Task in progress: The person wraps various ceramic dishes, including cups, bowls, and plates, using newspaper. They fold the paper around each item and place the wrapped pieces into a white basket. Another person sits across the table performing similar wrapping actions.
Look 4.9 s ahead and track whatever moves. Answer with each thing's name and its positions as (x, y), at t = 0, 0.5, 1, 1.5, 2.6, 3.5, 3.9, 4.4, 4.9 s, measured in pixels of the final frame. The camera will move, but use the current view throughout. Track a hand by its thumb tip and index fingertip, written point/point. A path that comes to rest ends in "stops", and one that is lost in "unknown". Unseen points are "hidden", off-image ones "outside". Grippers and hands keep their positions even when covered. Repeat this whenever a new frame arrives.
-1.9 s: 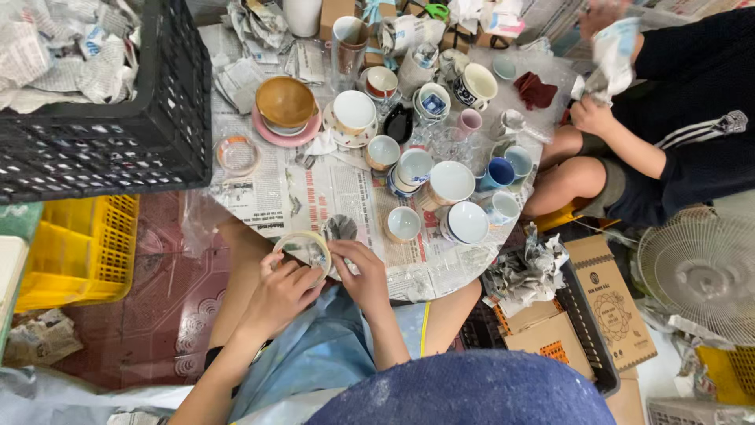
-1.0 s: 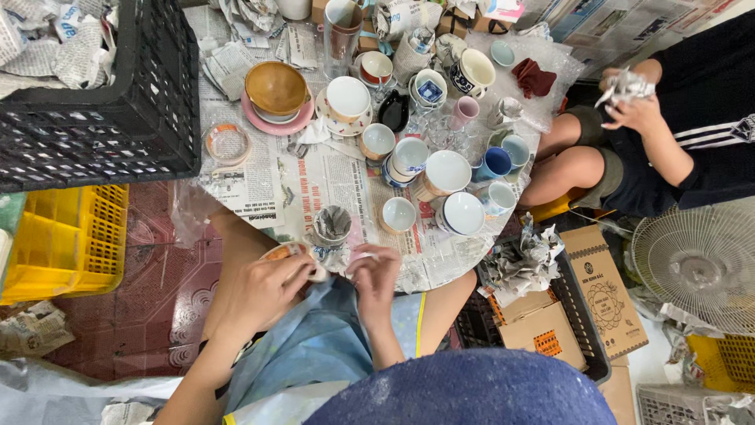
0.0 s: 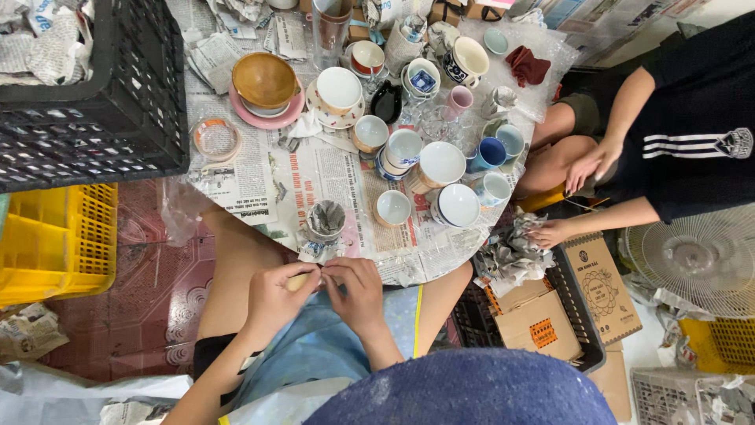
roll of masking tape: (297, 280) (254, 211) (264, 192) stops
newspaper-wrapped cup: (324, 223) (324, 223) (324, 223) (325, 224) (329, 215) (333, 229) (338, 232) (333, 236) (322, 233)
left hand: (317, 276)/(316, 270) (284, 219)/(276, 188) (310, 262)/(299, 222) (315, 249)/(305, 228) (333, 243)/(316, 201) (350, 254)/(328, 221) (354, 257)/(332, 221) (348, 260)/(319, 219) (345, 255)/(315, 225)
right hand: (326, 277)/(330, 271) (386, 258)/(387, 241) (371, 260)/(394, 240) (351, 266)/(352, 265) (351, 246)/(354, 235) (358, 252)/(361, 252) (361, 255)/(365, 254) (355, 251)/(360, 251) (354, 254)/(366, 236)

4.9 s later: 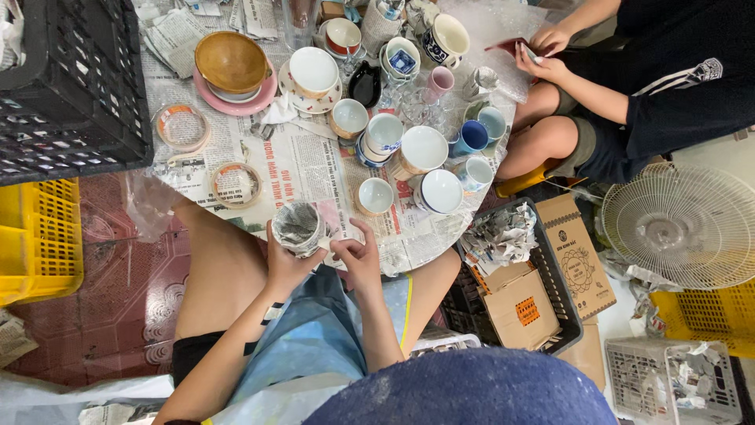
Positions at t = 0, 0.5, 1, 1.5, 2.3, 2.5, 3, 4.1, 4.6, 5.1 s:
newspaper-wrapped cup: (298, 229) (307, 225) (308, 229) (326, 219) (423, 64) (429, 20) (418, 29) (409, 18) stops
brown wooden bowl: (230, 63) (230, 63) (230, 63) (230, 63) (230, 63) (230, 63) (230, 63) (215, 75) (313, 221) (315, 224)
left hand: (325, 248)/(293, 218) (321, 253)/(303, 219) (315, 244)/(311, 222) (323, 247)/(314, 198) (368, 70)/(365, 61) (364, 56)/(360, 49) (317, 50)/(319, 43) (226, 126)/(229, 118) (299, 251)/(311, 241) (271, 154)/(271, 140)
right hand: (335, 246)/(347, 227) (334, 246)/(345, 236) (325, 252)/(335, 228) (322, 246)/(345, 201) (405, 80)/(442, 41) (413, 30)/outside (404, 44)/(433, 18) (339, 200)/(341, 180) (330, 231)/(338, 210) (338, 226)/(344, 214)

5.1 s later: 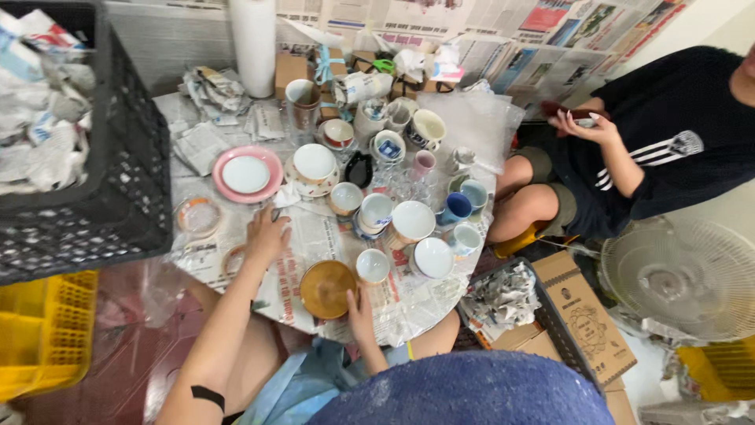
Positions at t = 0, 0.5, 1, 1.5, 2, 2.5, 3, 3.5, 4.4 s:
brown wooden bowl: (328, 289) (329, 277) (329, 277) (326, 287) (329, 282) (330, 290) (319, 280) (319, 300) (313, 315)
white wiping tissue: (287, 196) (290, 230) (340, 288) (325, 269) (333, 294) (329, 295) (314, 303) (352, 271) (313, 298)
left hand: (288, 230)/(288, 218) (292, 243)/(281, 241) (328, 295)/(336, 279) (332, 318)/(308, 262) (331, 315)/(307, 264) (312, 297)/(310, 278) (299, 290)/(297, 266) (298, 296)/(301, 270) (302, 310)/(310, 294)
right hand: (350, 290)/(354, 279) (365, 294)/(367, 289) (343, 288)/(344, 276) (328, 288)/(324, 270) (330, 320)/(334, 304) (329, 319)/(331, 301) (315, 325)/(311, 305) (362, 294)/(360, 282) (329, 319)/(317, 291)

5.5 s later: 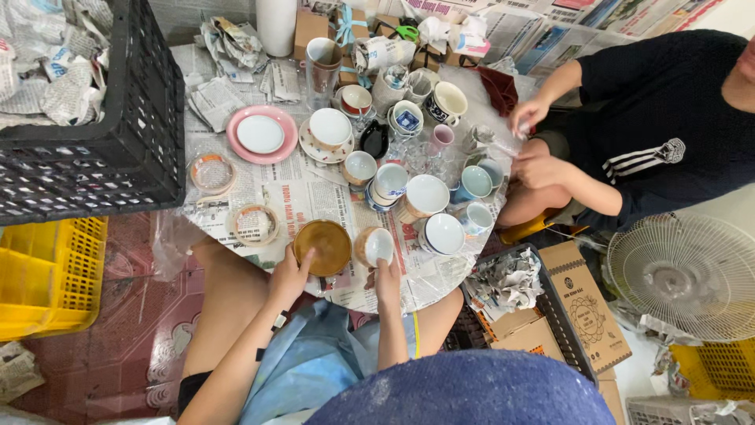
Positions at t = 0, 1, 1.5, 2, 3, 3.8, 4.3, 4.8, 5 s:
brown wooden bowl: (322, 248) (322, 242) (322, 242) (322, 242) (322, 242) (322, 242) (340, 215) stops
white wiping tissue: hidden hidden (359, 255) (350, 255) (337, 242) (350, 263) (367, 236) (360, 238) (365, 249)
small tan bowl with white inside: (375, 247) (328, 266) (310, 261) (336, 272) (331, 267) (305, 197) (316, 186) (315, 179) (314, 181)
left hand: (312, 252)/(294, 241) (337, 284)/(324, 245) (294, 263)/(304, 237) (319, 277)/(328, 251) (320, 261)/(325, 254) (298, 197)/(291, 200) (310, 185)/(298, 194) (300, 174)/(290, 180) (272, 149)/(273, 140)
right hand: (381, 262)/(376, 256) (329, 285)/(326, 275) (369, 270)/(368, 268) (338, 283)/(348, 259) (346, 278)/(337, 263) (342, 264)/(350, 259) (360, 235)/(362, 237) (356, 235)/(356, 235) (373, 245)/(377, 241)

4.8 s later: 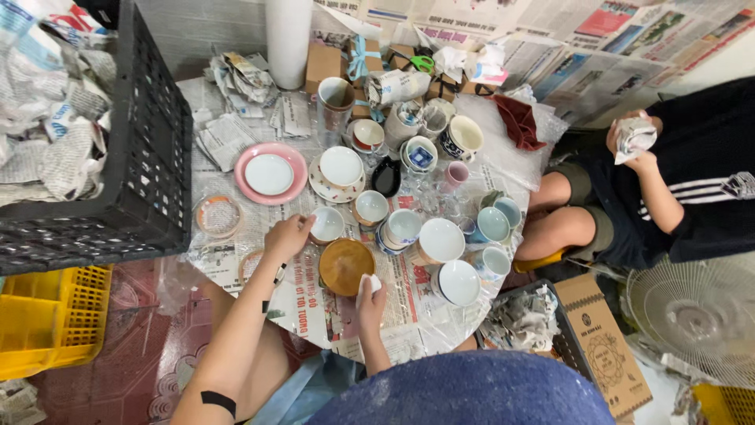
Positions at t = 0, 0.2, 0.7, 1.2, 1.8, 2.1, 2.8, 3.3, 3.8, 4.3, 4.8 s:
white wiping tissue: (372, 283) (377, 295) (378, 305) (369, 319) (356, 338) (341, 307) (357, 335) (337, 338) (351, 320) (352, 324) (371, 314)
small white saucer: (269, 174) (272, 170) (278, 187) (352, 311) (326, 318) (335, 335) (341, 359) (329, 328) (329, 296) (343, 266) (345, 270)
left hand: (310, 217)/(300, 222) (282, 193)/(283, 183) (274, 201)/(273, 193) (348, 353)/(353, 342) (314, 325)/(321, 309) (319, 325)/(331, 308) (337, 342)/(345, 322) (311, 320)/(317, 301) (313, 290)/(314, 281) (330, 261)/(323, 248) (321, 250)/(317, 244)
right hand: (368, 281)/(368, 279) (386, 292)/(390, 286) (388, 299)/(377, 295) (387, 315)/(361, 299) (375, 316)/(356, 323) (351, 329)/(357, 317) (351, 334)/(355, 319) (342, 333)/(330, 321) (358, 321)/(356, 309) (358, 322)/(354, 315) (381, 310)/(378, 305)

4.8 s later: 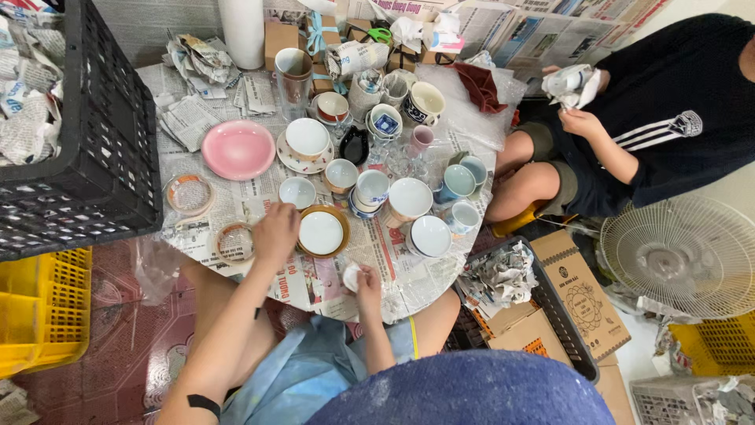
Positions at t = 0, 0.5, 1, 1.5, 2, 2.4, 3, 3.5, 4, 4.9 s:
white wiping tissue: (352, 276) (363, 281) (364, 276) (364, 278) (362, 260) (269, 263) (305, 273) (332, 260) (315, 277) hidden
pink plate: (238, 150) (241, 147) (246, 143) (246, 149) (224, 187) (289, 287) (298, 319) (297, 320) (299, 312) (298, 306)
left hand: (295, 215)/(291, 210) (240, 184)/(239, 174) (252, 185)/(252, 167) (229, 161)/(210, 159) (198, 200)/(189, 184) (260, 280)/(254, 260) (270, 295)/(266, 275) (267, 302)/(267, 281) (289, 296)/(307, 291) (300, 291)/(319, 291)
right hand: (360, 272)/(357, 268) (369, 275)/(364, 271) (370, 272)/(365, 268) (371, 273)/(367, 268) (370, 261)/(373, 255) (275, 267)/(292, 229) (298, 268)/(335, 223) (327, 256)/(307, 264) (308, 267)/(297, 251) (297, 314)/(298, 313)

